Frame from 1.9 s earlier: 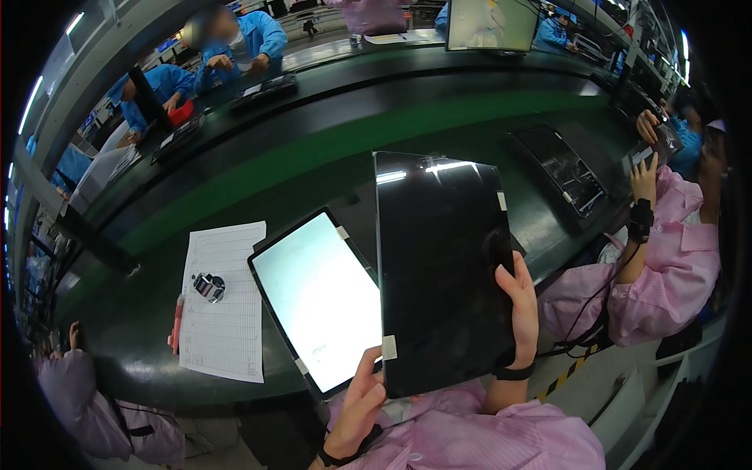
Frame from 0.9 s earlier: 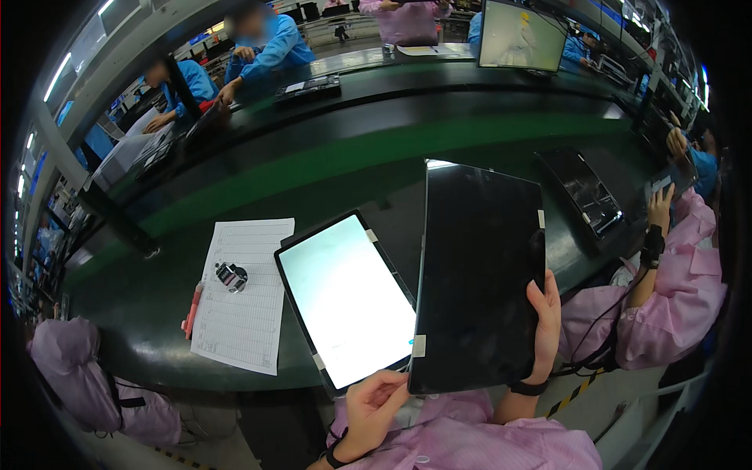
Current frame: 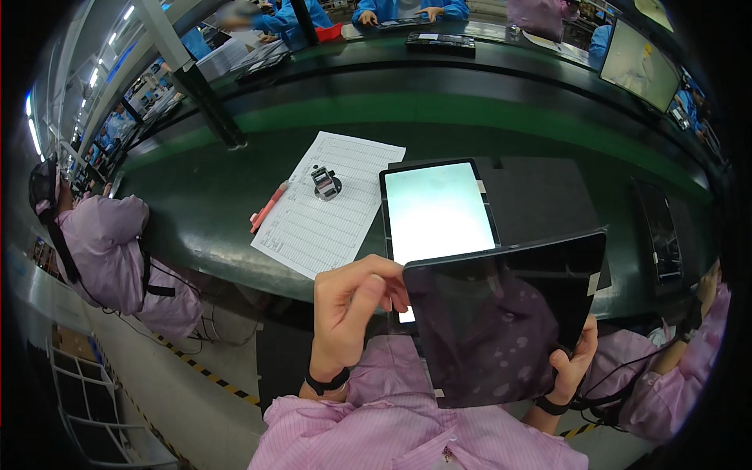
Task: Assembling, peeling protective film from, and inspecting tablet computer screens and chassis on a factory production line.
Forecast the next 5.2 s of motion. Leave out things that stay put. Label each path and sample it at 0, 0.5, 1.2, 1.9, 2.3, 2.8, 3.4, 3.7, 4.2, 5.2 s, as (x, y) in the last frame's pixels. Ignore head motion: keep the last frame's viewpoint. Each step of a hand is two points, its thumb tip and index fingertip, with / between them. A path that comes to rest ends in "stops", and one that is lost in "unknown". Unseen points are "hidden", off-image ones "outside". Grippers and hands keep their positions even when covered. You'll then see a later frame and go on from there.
black tablet with protective film: (503, 320) (493, 308) (492, 283) (507, 280) (521, 290) (585, 349) (617, 397) (596, 403) (592, 397) (600, 383)
left hand: (388, 274)/(405, 285) (385, 247)/(398, 262) (384, 205)/(400, 223) (410, 209)/(421, 228) (441, 237)/(451, 253) (551, 341)/(557, 369) (549, 365)/(549, 392) (544, 367)/(541, 393) (520, 360)/(517, 382) (496, 321)/(494, 352)
right hand: (552, 354)/(570, 329) (543, 346)/(564, 323) (542, 328)/(563, 304) (547, 321)/(569, 298) (559, 315)/(567, 302) (585, 307)/(558, 308) (618, 353)/(617, 355) (677, 268)/(674, 247) (692, 283)/(682, 271) (681, 350)/(680, 359)

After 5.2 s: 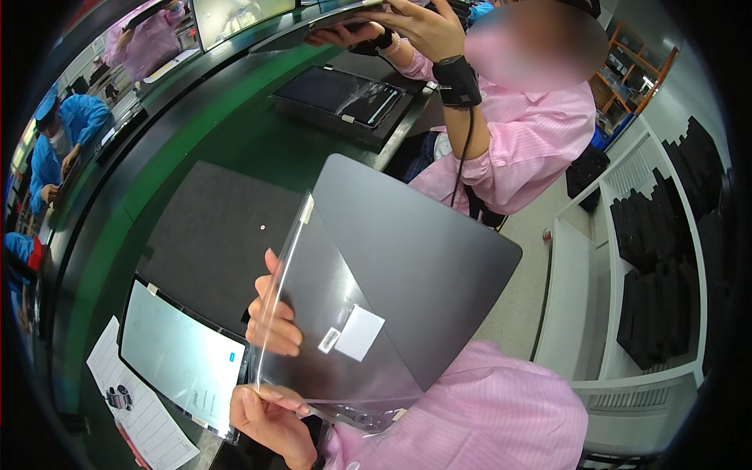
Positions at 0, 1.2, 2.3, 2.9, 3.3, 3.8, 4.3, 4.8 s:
black tablet with protective film: (388, 291) (347, 290) (276, 401) (280, 417) (258, 376) (244, 330) (249, 325) (225, 318)
left hand: (232, 388)/(269, 399) (171, 439)/(213, 446) (189, 420)/(195, 379) (237, 429)/(249, 433) (215, 434)/(208, 413) (193, 398)/(186, 387) (189, 390)/(198, 391) (204, 389)/(212, 389)
right hand: (460, 131)/(466, 139) (268, 255)/(281, 297) (286, 271)/(309, 289) (296, 340)/(319, 331) (256, 308)/(295, 302) (258, 269)/(295, 278) (252, 265)/(288, 277) (240, 250)/(274, 269)

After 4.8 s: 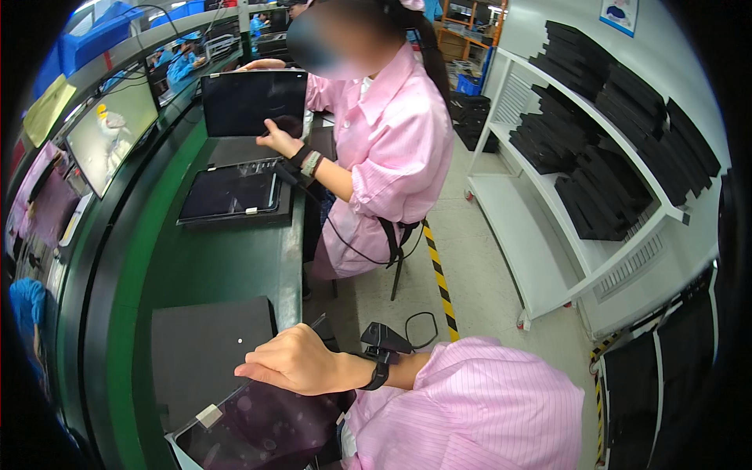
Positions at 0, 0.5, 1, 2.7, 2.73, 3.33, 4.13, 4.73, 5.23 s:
black tablet with protective film: (261, 425) (269, 427) (266, 427) (325, 359) (324, 360) (311, 447) (373, 455) (360, 456) (291, 422)
left hand: outside (297, 458)/(300, 456) outside outside outside outside outside/(347, 452) outside outside
right hand: (241, 371)/(271, 370) (248, 365)/(254, 366) (238, 346)/(272, 364) (295, 411)/(293, 423) (294, 412)/(293, 424) (267, 372)/(296, 389) (336, 407)/(322, 376) (301, 387)/(312, 372) (271, 330)/(294, 344)

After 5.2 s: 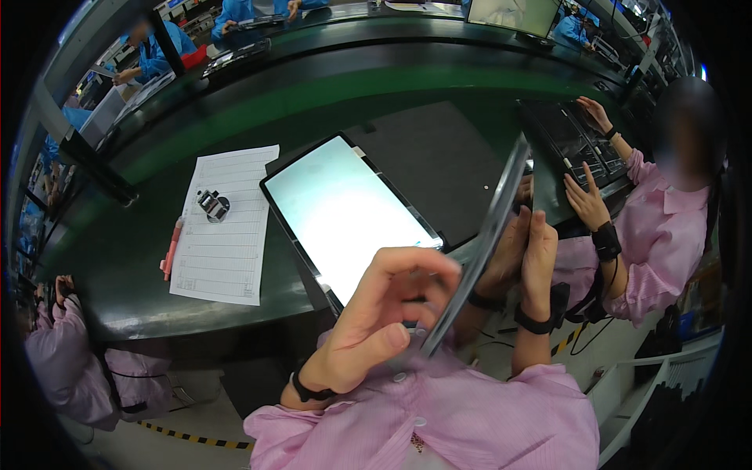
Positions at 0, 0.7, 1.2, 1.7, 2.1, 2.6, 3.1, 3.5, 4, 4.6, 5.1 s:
black tablet with protective film: (488, 247) (464, 234) (467, 227) (473, 221) (477, 220) (482, 218) (487, 216) (488, 224) (491, 216) (479, 195) (467, 187)
left hand: (408, 334)/(441, 262) (458, 301)/(431, 201) (433, 319)/(404, 230) (419, 292)/(428, 281) (419, 318)/(432, 306) (419, 315)/(447, 280) (422, 309)/(439, 271) (426, 306)/(465, 296) (432, 304)/(450, 280) (316, 301)/(326, 279) (325, 271)/(277, 224)
right hand: (535, 211)/(518, 239) (507, 220)/(486, 219) (509, 213)/(485, 208) (509, 212)/(492, 204) (512, 218)/(497, 203) (521, 217)/(507, 202) (526, 216)/(513, 201) (528, 220)/(512, 208) (532, 207)/(519, 194) (514, 161)/(513, 158) (393, 164)/(386, 154)

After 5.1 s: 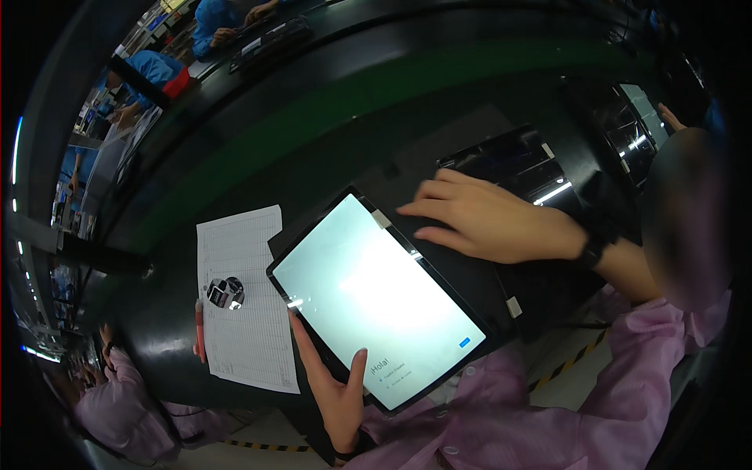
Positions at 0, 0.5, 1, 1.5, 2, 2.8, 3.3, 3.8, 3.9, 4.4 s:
black tablet with protective film: (374, 300) (371, 293) (373, 292) (369, 292) (371, 297) (402, 404) (432, 408) (427, 411) (425, 411) (421, 406)
right hand: (429, 232)/(417, 210) (384, 220)/(374, 197) (385, 213)/(378, 200) (383, 199)/(378, 196) (376, 217)/(377, 195) (476, 371)/(369, 347) (524, 354)/(458, 354) (509, 349)/(459, 338) (511, 354)/(458, 343) (496, 355)/(428, 348)

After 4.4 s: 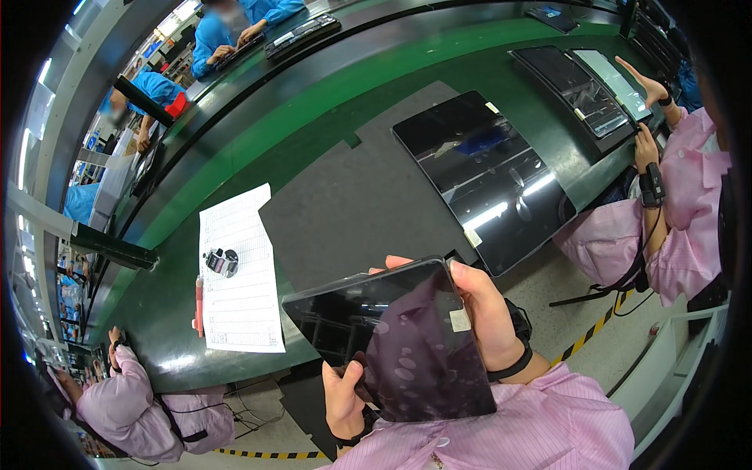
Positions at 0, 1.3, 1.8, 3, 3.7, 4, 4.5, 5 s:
black tablet with protective film: (394, 341) (394, 340) (337, 298) (343, 289) (349, 341) (355, 347) (330, 281) (352, 264)
left hand: (354, 360)/(347, 342) (300, 363)/(333, 333) (245, 314)/(259, 292) (261, 298)/(273, 284) (259, 358)/(272, 333) (268, 364)/(284, 341) (251, 300)/(264, 281) (276, 298)/(247, 265)
right hand: (451, 263)/(387, 266) (448, 260)/(386, 267) (490, 273)/(490, 237) (487, 272)/(483, 246) (415, 281)/(367, 287) (426, 290)/(415, 290) (627, 434)/outside (487, 301)/(492, 269)

